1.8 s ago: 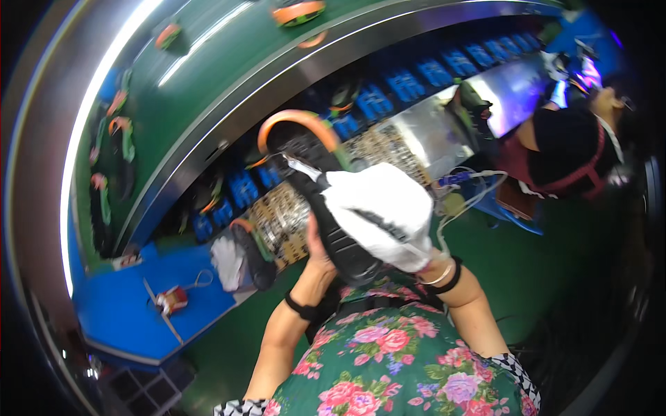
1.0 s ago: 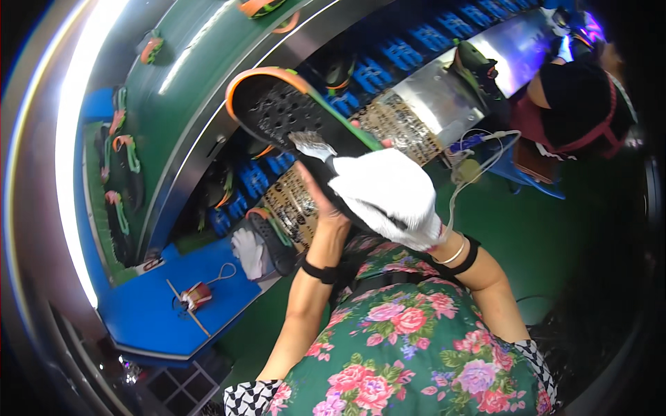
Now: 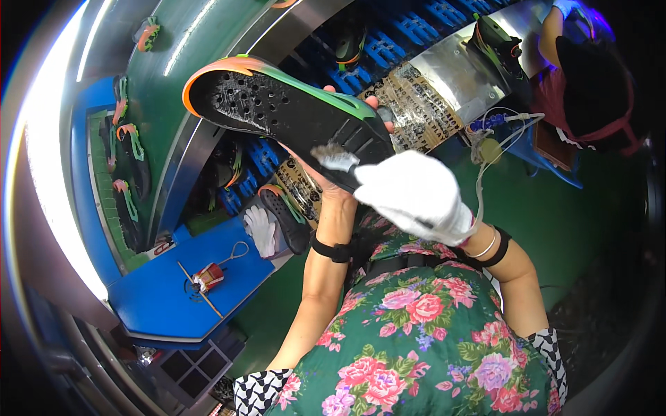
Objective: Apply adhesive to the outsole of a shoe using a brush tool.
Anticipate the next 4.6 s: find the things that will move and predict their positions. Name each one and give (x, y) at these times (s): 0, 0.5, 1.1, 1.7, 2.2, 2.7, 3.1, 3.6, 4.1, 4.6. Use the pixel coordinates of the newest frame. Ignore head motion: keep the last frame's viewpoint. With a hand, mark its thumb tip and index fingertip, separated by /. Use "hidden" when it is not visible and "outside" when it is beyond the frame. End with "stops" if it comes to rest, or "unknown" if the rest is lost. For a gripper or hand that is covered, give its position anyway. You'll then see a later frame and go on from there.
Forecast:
glue brush with feed tube: (357, 171) (367, 201) (371, 205) (377, 185) (378, 188) (372, 213) (359, 191) (368, 80) (413, 149) (404, 151)
black outsole with orange-green trim: (291, 116) (291, 124) (308, 115) (342, 119) (380, 112) (373, 113) (337, 109) (353, 137) (204, 155) (144, 106)
left hand: (271, 141)/(323, 86) (275, 138)/(322, 92) (272, 145)/(327, 86) (278, 130)/(363, 98) (324, 119)/(358, 116) (316, 123)/(348, 118) (289, 123)/(346, 103) (316, 150)/(372, 135) (187, 233)/(240, 126) (169, 79)/(192, 52)
right hand: (379, 201)/(362, 190) (387, 214)/(384, 206) (392, 220)/(382, 213) (397, 209)/(391, 199) (403, 220)/(386, 210) (395, 226)/(383, 218) (377, 201)/(372, 193) (385, 114)/(366, 103) (427, 163)/(423, 150) (410, 155)/(403, 140)

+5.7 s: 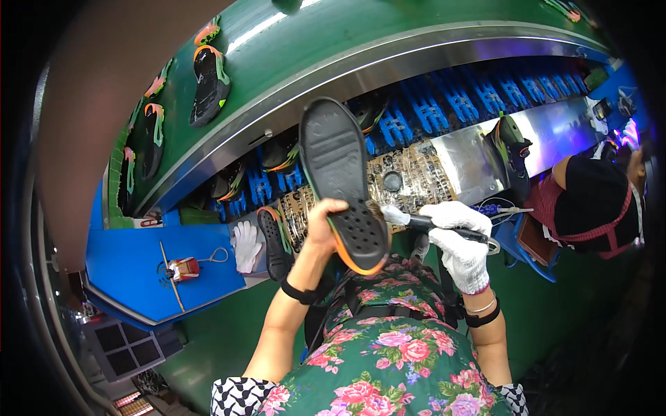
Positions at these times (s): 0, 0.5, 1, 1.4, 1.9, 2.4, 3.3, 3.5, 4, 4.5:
glue brush with feed tube: (421, 223) (396, 185) (373, 199) (389, 180) (380, 197) (375, 219) (379, 233) (392, 231) (390, 242) (404, 243)
black outsole with orange-green trim: (341, 182) (376, 206) (373, 207) (371, 203) (375, 191) (361, 192) (375, 176) (367, 176) (372, 174) (376, 177)
left hand: (335, 204)/(350, 198) (320, 198)/(374, 178) (330, 209)/(377, 195) (321, 192)/(374, 174) (320, 198)/(380, 195) (316, 198)/(374, 197) (321, 188)/(389, 185) (316, 185)/(384, 184) (307, 187)/(386, 184) (325, 185)/(388, 181)
right hand: (429, 235)/(431, 220) (409, 212)/(412, 198) (391, 229)/(387, 212) (398, 227)/(394, 204) (385, 235)/(382, 216) (390, 239)/(386, 225) (388, 260)/(384, 249) (399, 260)/(398, 246) (399, 265)/(401, 253) (410, 262)/(414, 250)

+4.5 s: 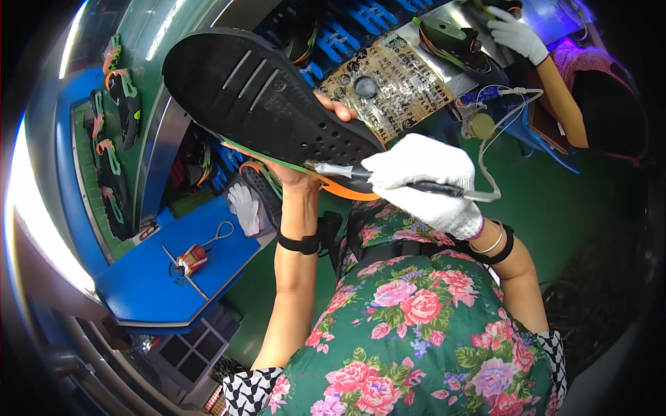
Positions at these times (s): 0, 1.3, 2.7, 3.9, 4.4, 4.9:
glue brush with feed tube: (361, 173) (368, 179) (356, 190) (363, 176) (357, 181) (353, 194)
black outsole with orange-green trim: (271, 109) (254, 110) (237, 123) (232, 117) (239, 100) (308, 97)
left hand: (241, 138)/(322, 99) (239, 133)/(308, 99) (228, 143)/(288, 99) (241, 133)/(285, 97) (244, 128)/(307, 94) (238, 89)/(329, 76)
right hand: (379, 194)/(376, 180) (388, 200)/(383, 189) (378, 227)/(366, 222) (384, 206)/(371, 198) (380, 208)/(370, 203) (380, 222)/(368, 208)

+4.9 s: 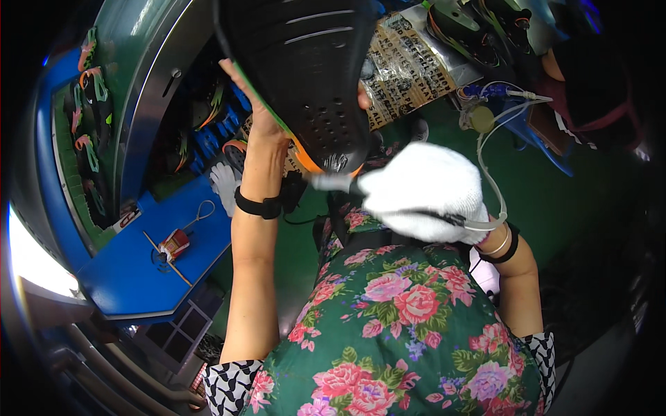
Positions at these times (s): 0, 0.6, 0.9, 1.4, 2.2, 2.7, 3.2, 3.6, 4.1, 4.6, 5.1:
glue brush with feed tube: (356, 185) (352, 200) (365, 160) (400, 101) (389, 128) (300, 112) (322, 77) (321, 103) (325, 142) (327, 154) (347, 158)
black outsole with orange-green trim: (310, 73) (358, 81) (375, 74) (349, 98) (350, 109) (343, 109) (307, 95) (297, 74) (272, 59) (259, 66) (262, 69)
left hand: (229, 60)/(336, 52) (292, 43)/(359, 56) (323, 36)/(366, 68) (319, 87)/(358, 79) (302, 130)/(374, 97) (303, 123)/(368, 101) (264, 111)/(328, 69) (257, 98)/(347, 52) (247, 88)/(334, 29) (236, 81)/(300, 20) (225, 95)/(303, 24)
right hand: (382, 216)/(373, 203) (378, 216)/(365, 207) (385, 196)/(372, 191) (408, 127)/(401, 110) (407, 156)/(405, 150) (340, 162)/(313, 141) (349, 134)/(326, 110) (343, 155)/(327, 144) (358, 170)/(349, 156) (358, 188)/(336, 182) (377, 180)/(379, 172)

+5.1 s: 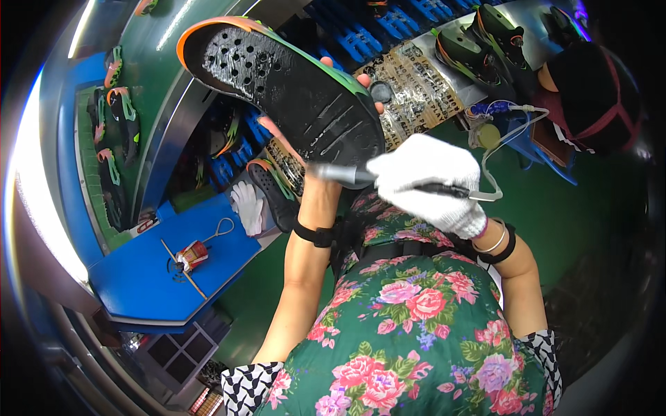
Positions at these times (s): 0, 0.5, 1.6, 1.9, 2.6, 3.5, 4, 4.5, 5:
glue brush with feed tube: (362, 176) (357, 194) (368, 179) (372, 177) (354, 190) (437, 119) (411, 128) (439, 126) (437, 115)
black outsole with orange-green trim: (286, 99) (307, 99) (368, 107) (373, 111) (333, 94) (220, 113) (158, 35) (153, 29) (153, 29)
left hand: (253, 120)/(321, 60) (252, 121)/(343, 68) (325, 89)/(358, 89) (336, 93)/(365, 99) (286, 76)/(340, 70) (209, 166)/(312, 94) (163, 72)/(194, 16) (177, 8)/outside outside
right hand: (388, 195)/(389, 187) (375, 218)/(364, 208) (397, 212)/(378, 204) (406, 212)/(384, 200) (378, 203)/(371, 190) (457, 136)/(459, 126) (422, 134)/(419, 118) (448, 130)/(444, 118) (448, 121)/(443, 108)

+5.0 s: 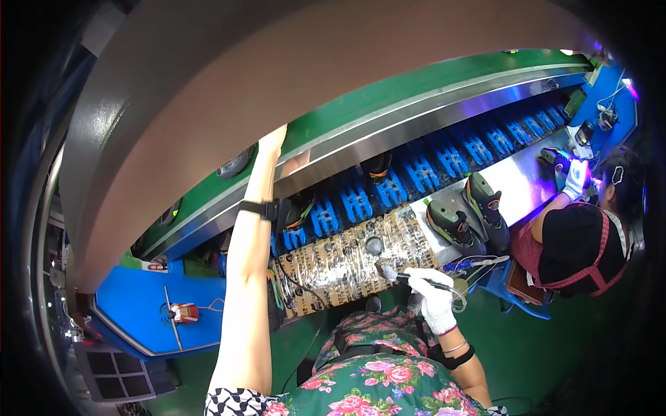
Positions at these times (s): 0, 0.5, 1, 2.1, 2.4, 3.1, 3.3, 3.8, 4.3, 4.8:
glue brush with feed tube: (406, 278) (419, 268) (372, 278) (331, 275) (332, 274) (331, 292) (342, 287) (339, 303) (355, 301) (354, 304)
black outsole with orange-green trim: hidden (304, 198) (350, 272) (348, 258) (343, 255) (329, 258) (325, 257) (319, 254) (316, 249) (316, 245)
left hand: (290, 105)/(281, 107) (315, 220)/(299, 198) (311, 268)/(357, 257) (324, 275)/(364, 260) (324, 273)/(371, 265) (299, 266)/(362, 268) (298, 261)/(358, 263) (296, 265)/(347, 256) (289, 255)/(341, 249) (291, 250)/(345, 247)
right hand: (413, 283)/(413, 272) (431, 273)/(428, 261) (386, 291)/(387, 284) (342, 305)/(328, 291) (341, 304)/(331, 291) (344, 315)/(335, 305) (354, 310)/(343, 299) (351, 322)/(346, 312) (365, 314)/(365, 307) (366, 316)/(365, 310)

